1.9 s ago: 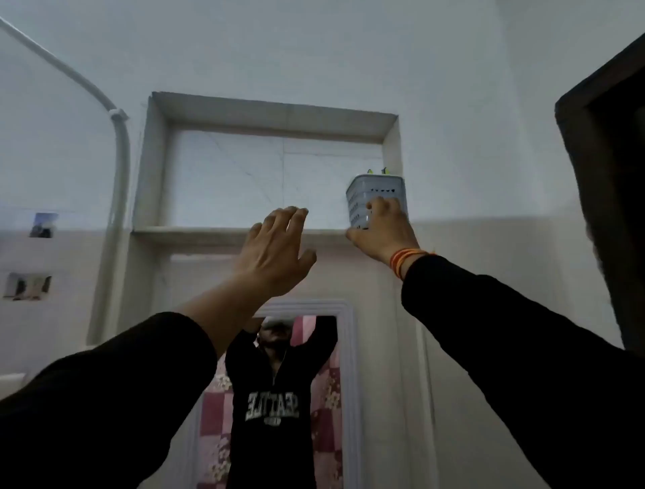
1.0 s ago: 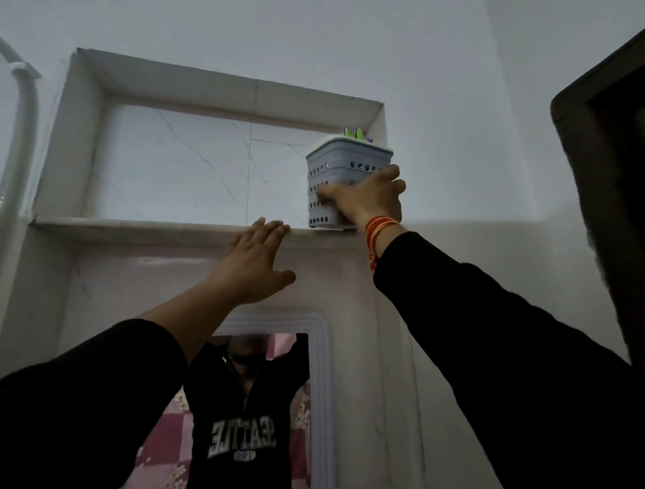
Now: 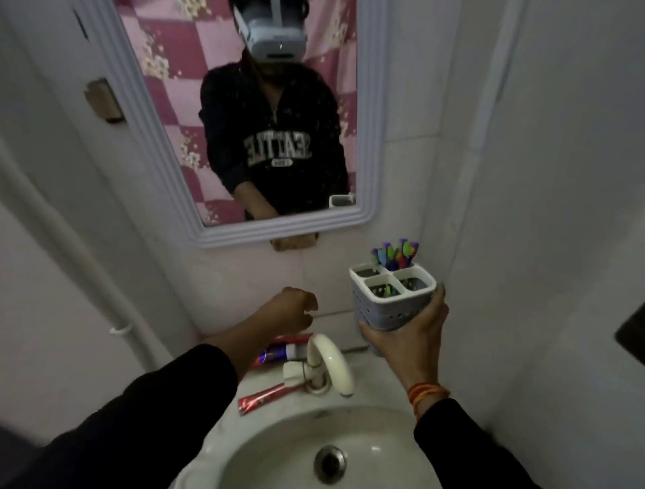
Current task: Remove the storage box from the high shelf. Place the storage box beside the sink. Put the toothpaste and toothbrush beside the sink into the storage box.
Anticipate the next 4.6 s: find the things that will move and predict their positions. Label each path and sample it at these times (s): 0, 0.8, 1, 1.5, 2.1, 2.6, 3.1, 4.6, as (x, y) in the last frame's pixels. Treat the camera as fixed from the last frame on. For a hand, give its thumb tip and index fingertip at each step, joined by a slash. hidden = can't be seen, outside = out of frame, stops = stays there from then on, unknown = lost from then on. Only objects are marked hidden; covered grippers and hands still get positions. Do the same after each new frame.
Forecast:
gray perforated storage box with toothbrushes: (392, 300) (374, 356) (377, 355) (379, 367) (376, 358) (374, 363) (377, 370) (375, 359)
small red toothpaste tube: hidden (335, 312) (355, 311) (389, 361) hidden hidden hidden hidden
large red and purple toothpaste tube: (270, 356) (270, 356) (270, 356) (270, 356) (269, 345) (323, 318) (382, 351) (389, 363)
slim red toothpaste tube: (264, 397) (264, 397) (264, 397) (264, 397) (264, 397) (264, 397) hidden (269, 369)
left hand: (306, 320)/(313, 308) (328, 318)/(336, 306) (353, 315)/(348, 302) (399, 336)/(388, 338) (284, 356)/(286, 336) (339, 325)/(343, 304) (390, 347)/(383, 321) (265, 381)/(264, 364)
right hand: (359, 327)/(434, 283) (362, 394)/(387, 340) (376, 394)/(388, 340) (374, 402)/(383, 350) (373, 402)/(384, 351) (366, 393)/(379, 347) (375, 402)/(383, 354) (366, 400)/(382, 355)

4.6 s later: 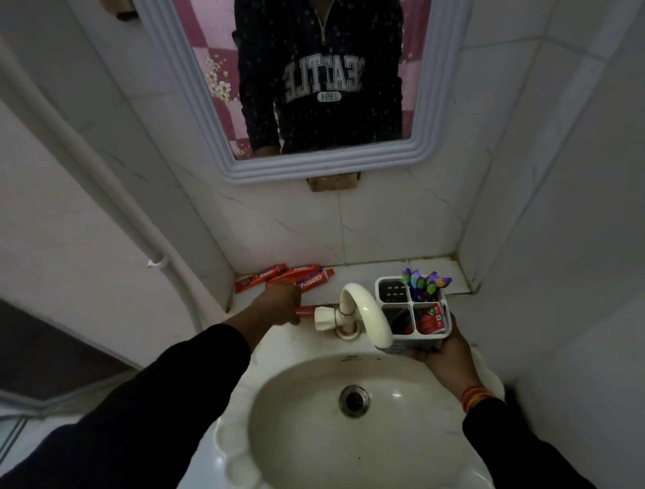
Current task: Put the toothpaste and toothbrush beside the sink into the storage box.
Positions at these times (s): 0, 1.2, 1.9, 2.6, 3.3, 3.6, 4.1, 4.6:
slim red toothpaste tube: (300, 312) (398, 326) (399, 326) (400, 325) hidden hidden hidden hidden
small red toothpaste tube: (313, 279) (319, 277) (319, 284) (404, 292) (397, 313) stops
small red toothpaste tube: (294, 273) hidden hidden hidden hidden (298, 271) (345, 255) (388, 290)
left hand: (296, 322)/(295, 306) (321, 279)/(316, 270) (334, 278)/(316, 268) (403, 268)/(409, 263) (318, 270)/(317, 261) (308, 283)/(309, 265) (357, 263)/(357, 249) (393, 288)/(389, 282)

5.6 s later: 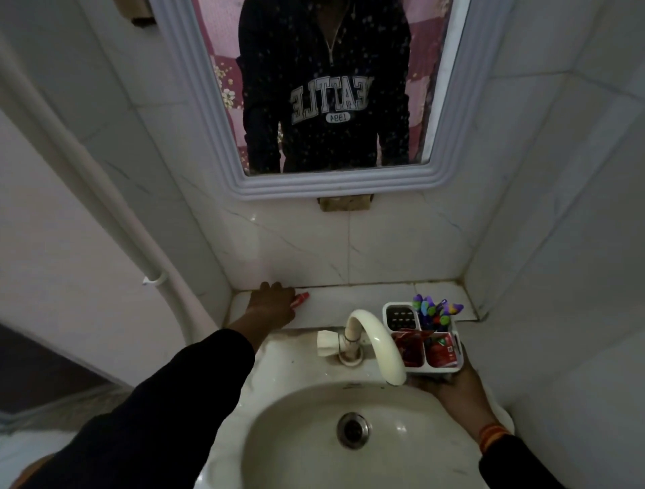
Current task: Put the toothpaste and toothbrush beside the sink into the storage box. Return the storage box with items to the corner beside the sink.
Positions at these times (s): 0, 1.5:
gray perforated storage box with toothbrushes: (423, 341) (454, 297)
large red and purple toothpaste tube: (440, 350) (472, 295)
small red toothpaste tube: (408, 348) (440, 284)
left hand: (291, 309)/(290, 295) (442, 244)/(430, 263)
right hand: (408, 388)/(427, 341) (456, 327)/(469, 293)

